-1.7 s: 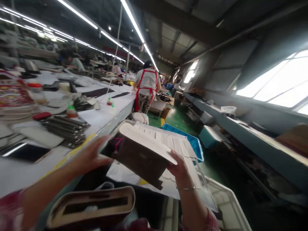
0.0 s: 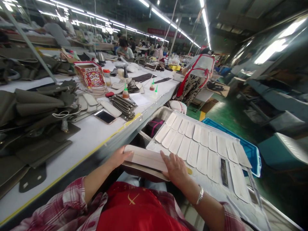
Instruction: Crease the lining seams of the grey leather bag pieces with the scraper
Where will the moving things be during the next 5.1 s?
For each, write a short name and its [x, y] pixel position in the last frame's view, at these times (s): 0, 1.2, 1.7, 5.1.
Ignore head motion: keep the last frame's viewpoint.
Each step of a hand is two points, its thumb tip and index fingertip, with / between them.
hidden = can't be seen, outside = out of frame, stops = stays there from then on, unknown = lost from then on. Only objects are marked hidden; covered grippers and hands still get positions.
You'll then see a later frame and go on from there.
left hand: [132, 151]/[132, 148] [145, 170]/[148, 163] [150, 181]/[159, 169] [122, 155]/[118, 160]
right hand: [165, 170]/[162, 152] [160, 179]/[155, 160] [171, 173]/[169, 168] [172, 168]/[174, 177]

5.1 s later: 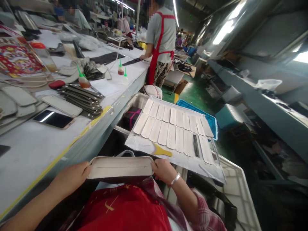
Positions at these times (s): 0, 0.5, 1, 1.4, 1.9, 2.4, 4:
left hand: [90, 167]/[85, 175] [91, 164]/[87, 172] [91, 166]/[85, 176] [92, 165]/[87, 175] [93, 167]/[85, 173] [87, 161]/[87, 176] [95, 167]/[90, 172]
right hand: [153, 163]/[155, 172] [155, 170]/[153, 172] unknown

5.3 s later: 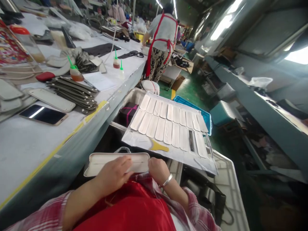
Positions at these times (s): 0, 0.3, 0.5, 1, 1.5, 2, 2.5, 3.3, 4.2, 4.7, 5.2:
grey leather bag piece with white oblong base: [117, 164] [117, 165] [116, 164] [115, 164] [120, 162] [121, 162] [118, 165] [123, 166] [121, 165] [120, 166] [117, 165]
left hand: [129, 170]/[131, 164] [137, 177]/[142, 166] [137, 176]/[142, 166] [137, 178]/[142, 166] [127, 173]/[132, 156] [91, 160]/[85, 164] [96, 158]/[92, 157] [133, 156]/[138, 158] [131, 158]/[136, 154] [118, 158]/[130, 154] [113, 156]/[122, 156]
right hand: [150, 160]/[150, 167] [150, 154]/[148, 169] [150, 154]/[150, 165] [147, 158]/[150, 163] [145, 159]/[150, 164] [145, 160]/[150, 163] [148, 158]/[151, 161] [145, 153]/[144, 156] [139, 154]/[143, 155] [138, 154]/[134, 154] [131, 154]/[126, 154]

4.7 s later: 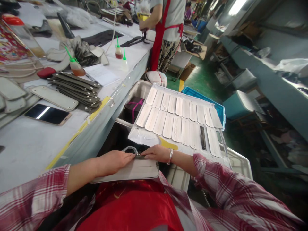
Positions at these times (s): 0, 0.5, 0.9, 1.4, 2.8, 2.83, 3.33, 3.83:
left hand: [124, 161]/[137, 157] [119, 160]/[129, 160] [109, 163]/[125, 159] [98, 164]/[112, 159] [142, 180]/[143, 179] [142, 180]/[143, 179] [142, 176]/[142, 178] [142, 173]/[141, 175]
right hand: [146, 158]/[141, 157] [138, 158]/[133, 157] [127, 158]/[122, 158] [113, 158]/[108, 159] [157, 181]/[154, 180] [157, 180]/[154, 180] [156, 176]/[154, 176] [151, 173]/[149, 183]

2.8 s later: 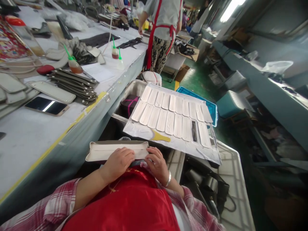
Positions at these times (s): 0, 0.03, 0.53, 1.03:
right hand: [146, 159]/[145, 159] [147, 159]/[145, 159] [146, 156]/[145, 156] [142, 154]/[140, 162]

